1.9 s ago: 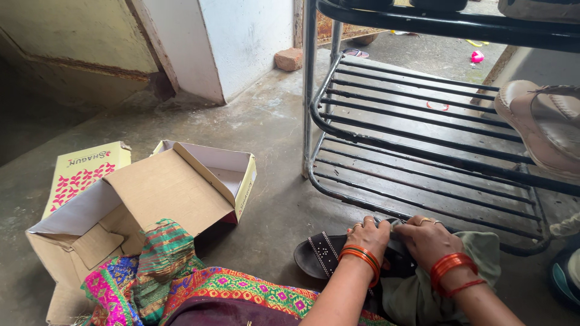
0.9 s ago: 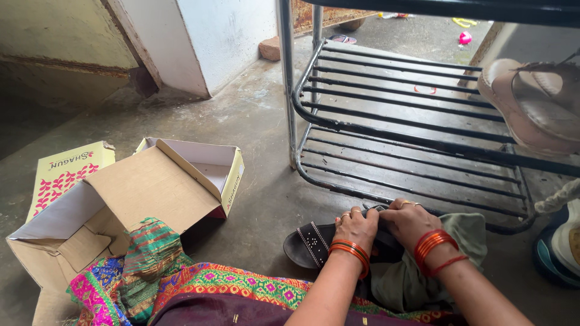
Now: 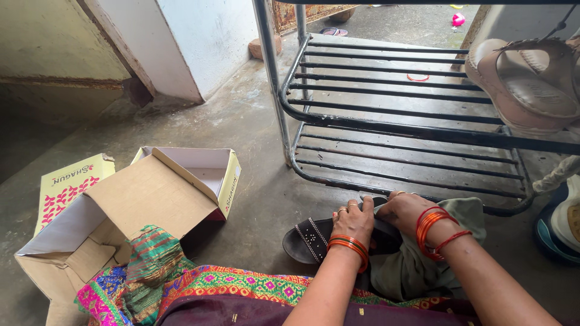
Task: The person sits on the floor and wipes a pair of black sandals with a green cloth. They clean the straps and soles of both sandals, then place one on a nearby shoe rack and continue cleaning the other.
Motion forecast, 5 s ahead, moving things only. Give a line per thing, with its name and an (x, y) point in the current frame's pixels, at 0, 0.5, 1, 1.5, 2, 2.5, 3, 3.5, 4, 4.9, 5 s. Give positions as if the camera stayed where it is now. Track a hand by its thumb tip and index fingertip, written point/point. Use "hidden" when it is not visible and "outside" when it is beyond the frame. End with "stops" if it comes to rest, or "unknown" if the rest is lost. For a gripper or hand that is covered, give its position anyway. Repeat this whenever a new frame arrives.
black studded sandal: (332, 239) (331, 238) (331, 236) (333, 235) (333, 235) (335, 232) (332, 229) (344, 226) (341, 225) (345, 225) (346, 225)
green cloth: (422, 255) (424, 255) (422, 254) (423, 255) (422, 250) (420, 253) (443, 242) (445, 246) (437, 244) stops
left hand: (371, 244)/(365, 197) (371, 243)/(364, 196) (370, 244)/(363, 200) (372, 244)/(364, 198) (371, 245)/(363, 197) (368, 243)/(363, 199) (367, 233)/(354, 202) (354, 239)/(351, 198) (349, 242)/(347, 201) (345, 230)/(346, 204) (341, 225)/(344, 204)
right hand: (386, 218)/(377, 216) (388, 209)/(379, 205) (390, 211)/(381, 211) (396, 200)/(391, 200) (391, 191)/(392, 187) (388, 218)/(397, 207) (368, 213)/(363, 210) (377, 226)/(379, 225) (384, 226)/(379, 226) (370, 233)/(369, 235) (366, 237)/(364, 239)

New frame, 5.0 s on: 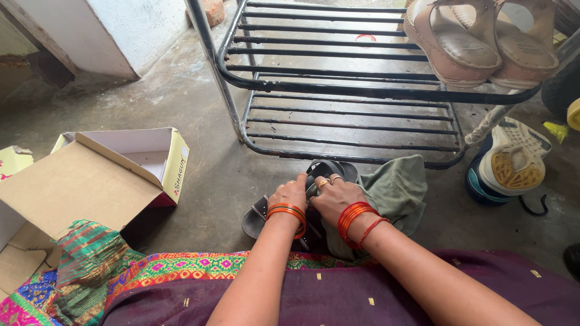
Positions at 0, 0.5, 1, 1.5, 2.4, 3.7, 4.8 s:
left hand: (300, 195)/(301, 174) (316, 218)/(300, 171) (310, 223)/(301, 170) stops
right hand: (322, 203)/(321, 205) (332, 190)/(331, 190) (328, 190)/(323, 190) (317, 200)/(319, 201) (327, 186)/(326, 188) (321, 197)/(321, 199) (326, 190)/(328, 192)

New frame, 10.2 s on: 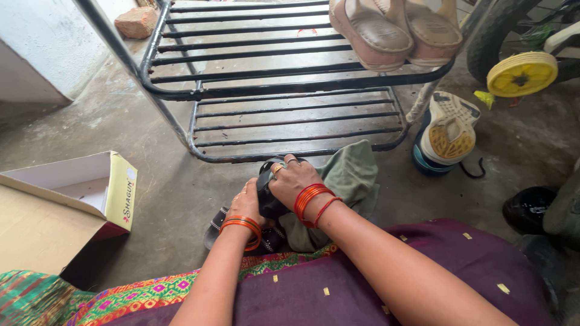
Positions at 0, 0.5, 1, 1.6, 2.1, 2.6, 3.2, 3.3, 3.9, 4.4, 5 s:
black studded sandal: (262, 198) (261, 198) (261, 198) (261, 199) (261, 198) (263, 199) (263, 199) (264, 199) (263, 201) (239, 181) (237, 102)
green cloth: (343, 187) (342, 187) (341, 187) (340, 187) (342, 187) (343, 187) (344, 189) (343, 192) (327, 208) (328, 195) (328, 195)
left hand: (273, 226)/(251, 176) (272, 226)/(250, 176) (271, 224)/(250, 177) (270, 223)/(249, 180) (270, 223)/(249, 179) (270, 223)/(250, 179) (270, 224)/(251, 181) (271, 225)/(251, 181) (263, 218)/(253, 180) (252, 193)/(258, 158) (246, 127)/(274, 93)
right hand: (282, 185)/(282, 185) (280, 186)/(282, 186) (278, 189)/(279, 188) (280, 187)/(280, 187) (282, 183)/(283, 183) (284, 180)/(285, 180) (285, 182)/(277, 183) (287, 175)/(273, 176) (311, 171)/(306, 165) (283, 153)/(284, 147) (283, 168)/(287, 93)

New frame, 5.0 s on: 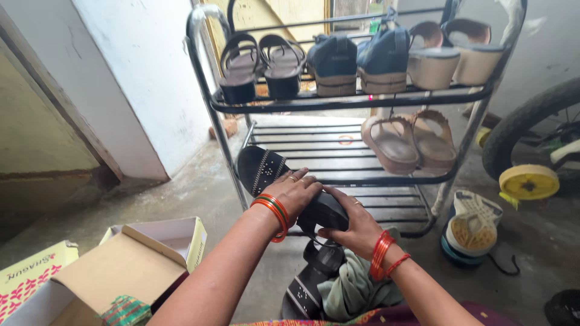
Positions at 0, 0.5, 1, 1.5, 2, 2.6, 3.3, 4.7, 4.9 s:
black studded sandal: (295, 188) (325, 169) (352, 150) (353, 160) (358, 156) (353, 152) (330, 150) stops
left hand: (297, 205)/(318, 184) (307, 181)/(319, 154) (325, 200)/(336, 156) (356, 201)/(345, 152) (377, 190)/(354, 147) (371, 185)/(353, 143) (342, 176)/(322, 142) (335, 215)/(327, 179) (328, 228)/(329, 202)
right hand: (320, 236)/(327, 186) (339, 200)/(358, 174) (359, 177)/(384, 152) (368, 171)/(383, 158) (382, 182)/(383, 161) (375, 179)/(373, 162) (349, 185)/(344, 154) (342, 216)/(331, 196) (337, 236)/(326, 221)

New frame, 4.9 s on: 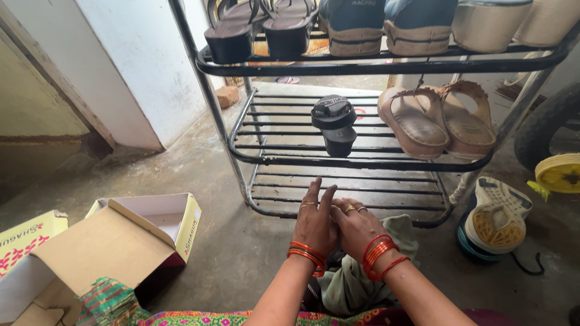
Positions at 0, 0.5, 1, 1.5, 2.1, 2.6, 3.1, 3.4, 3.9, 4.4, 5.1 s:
black studded sandal: (319, 283) (319, 283) (312, 261) (295, 261) (293, 254) (301, 251) (301, 252) (300, 250) (300, 260) (299, 257) (296, 265)
left hand: (332, 214)/(334, 185) (326, 250)/(327, 224) (325, 266)/(321, 250) (319, 243)/(317, 237) (292, 197)/(285, 205) (285, 206)/(288, 214) (293, 226)/(291, 227) (298, 232)/(292, 228) (314, 249)/(305, 236) (319, 262)/(311, 238) (298, 245)/(303, 245)
right hand: (341, 222)/(330, 205) (339, 244)/(337, 218) (336, 243)/(333, 223) (349, 240)/(356, 217) (359, 222)/(364, 213) (363, 210)/(371, 206) (376, 213)/(383, 210) (369, 214)/(376, 207) (349, 237)/(346, 228) (334, 252)/(330, 247) (328, 241)/(327, 231)

